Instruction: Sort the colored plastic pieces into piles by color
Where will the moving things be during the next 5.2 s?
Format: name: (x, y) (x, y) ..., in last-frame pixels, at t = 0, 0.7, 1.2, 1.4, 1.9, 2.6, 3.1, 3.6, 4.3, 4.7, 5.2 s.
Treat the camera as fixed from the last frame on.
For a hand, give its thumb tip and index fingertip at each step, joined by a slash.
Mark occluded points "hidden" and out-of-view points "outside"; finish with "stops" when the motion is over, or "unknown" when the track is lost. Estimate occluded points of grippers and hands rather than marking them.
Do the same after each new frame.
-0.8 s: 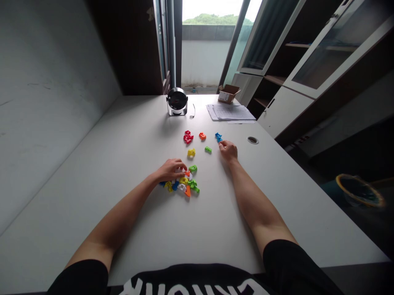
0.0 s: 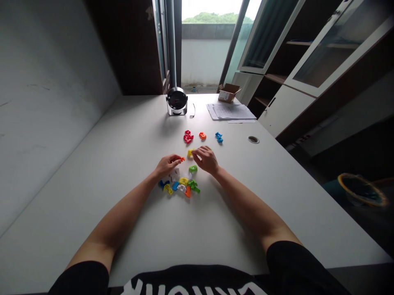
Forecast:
orange plastic piece: (182, 159) (181, 162) (182, 160) (183, 160) (182, 160) (182, 161) (183, 160) (183, 160) (213, 143) (208, 143) (205, 140)
right hand: (194, 155)/(192, 155) (185, 164)/(181, 161) (185, 165)/(185, 160) (185, 165)/(184, 159) (186, 164)/(183, 158) (185, 164)/(185, 158) (185, 165)/(185, 159) (186, 164)/(184, 159) (215, 143)/(218, 142) (212, 144)/(212, 145) (208, 144)/(206, 142)

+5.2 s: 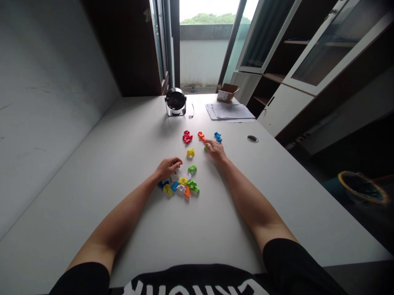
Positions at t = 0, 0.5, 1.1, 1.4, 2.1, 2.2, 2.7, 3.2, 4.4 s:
green plastic piece: (192, 169) (192, 169) (192, 169) (194, 168) (184, 162) (182, 158) (182, 162) (183, 161) (184, 165)
left hand: (180, 164)/(182, 165) (180, 164)/(182, 165) (190, 170)/(188, 164) (191, 172)/(196, 168) (183, 165)/(182, 163) (181, 161)/(179, 159) (181, 161)/(181, 162) (183, 161)/(181, 159) (181, 161)/(181, 172)
right hand: (207, 144)/(205, 142) (207, 146)/(205, 145) (208, 145)/(207, 147) (209, 144)/(207, 145) (195, 153)/(193, 154) (191, 156)/(190, 156) (185, 164)/(181, 160) (185, 162)/(184, 160) (188, 167)/(185, 163)

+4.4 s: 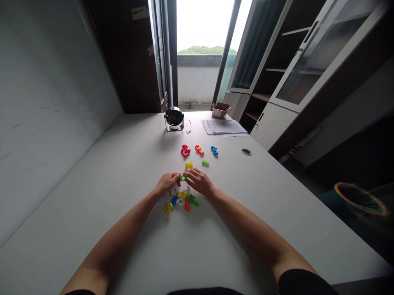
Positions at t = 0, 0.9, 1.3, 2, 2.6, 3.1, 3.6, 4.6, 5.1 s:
green plastic piece: (183, 178) (207, 163) stops
white plastic piece: (174, 190) (174, 190) (174, 184) (176, 180) (178, 179) (182, 179) (183, 179) stops
white plastic piece: hidden (175, 190) (175, 190) (181, 181) (183, 183) stops
left hand: (180, 174)/(180, 185) (172, 189)/(176, 185) (176, 188)/(178, 185) (174, 185)/(176, 179) (175, 179)/(177, 179) (182, 178)/(183, 180) (181, 178)/(183, 177) (184, 181)/(186, 179) (183, 178)/(185, 181)
right hand: (187, 180)/(183, 176) (208, 165)/(210, 163) (208, 165)/(210, 161) (206, 162)/(205, 161) (190, 176)/(189, 175) (186, 181)/(183, 177) (186, 181)/(184, 178) (186, 179)/(187, 181) (187, 179)/(186, 176)

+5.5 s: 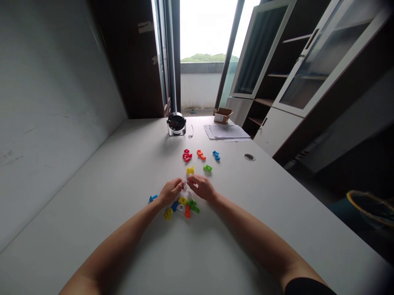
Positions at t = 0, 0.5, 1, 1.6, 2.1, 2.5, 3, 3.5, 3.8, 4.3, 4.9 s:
white plastic piece: (185, 182) (185, 181) (186, 182) (186, 181) (184, 181) (187, 176) (221, 165) (222, 167) stops
left hand: (184, 183)/(184, 188) (185, 182)/(186, 185) (182, 180)/(186, 187) (185, 185)/(185, 188) (183, 183)/(185, 184) (182, 184)/(186, 179) (177, 188)/(184, 184) (177, 188)/(182, 184) (178, 185)/(178, 184) (181, 182)/(183, 183) (183, 186)/(185, 185)
right hand: (189, 183)/(188, 182) (188, 184)/(189, 182) (187, 185)/(187, 183) (190, 183)/(188, 182) (188, 184)/(188, 181) (190, 181)/(190, 179) (222, 167)/(224, 167) (220, 165)/(220, 165) (195, 177)/(194, 178) (189, 187)/(187, 183) (188, 187)/(190, 185)

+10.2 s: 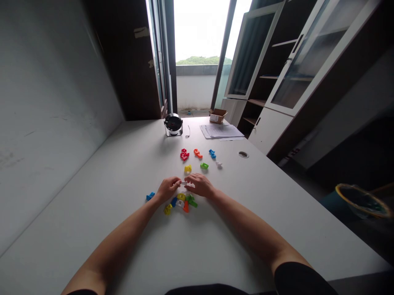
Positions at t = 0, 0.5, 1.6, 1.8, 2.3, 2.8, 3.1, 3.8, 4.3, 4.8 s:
white plastic piece: (183, 183) (205, 161) (218, 164) stops
white plastic piece: (188, 192) (188, 192) (185, 190) (185, 190) (183, 187) (181, 184) (179, 179) (181, 180) stops
left hand: (181, 181)/(182, 185) (185, 192)/(187, 188) (184, 189)/(186, 188) (186, 188)/(187, 188) (185, 192)/(187, 187) (183, 184)/(182, 183) (179, 178)/(180, 177) (180, 179)/(181, 179) (183, 182)/(183, 181) (182, 181)/(183, 181)
right hand: (186, 186)/(185, 182) (206, 164)/(207, 163) (218, 165)/(218, 162) (218, 165)/(219, 163) (219, 163)/(219, 162) (197, 171)/(196, 172) (190, 179)/(189, 180) (186, 182)/(184, 180) (186, 182)/(185, 181) (184, 183)/(186, 182)

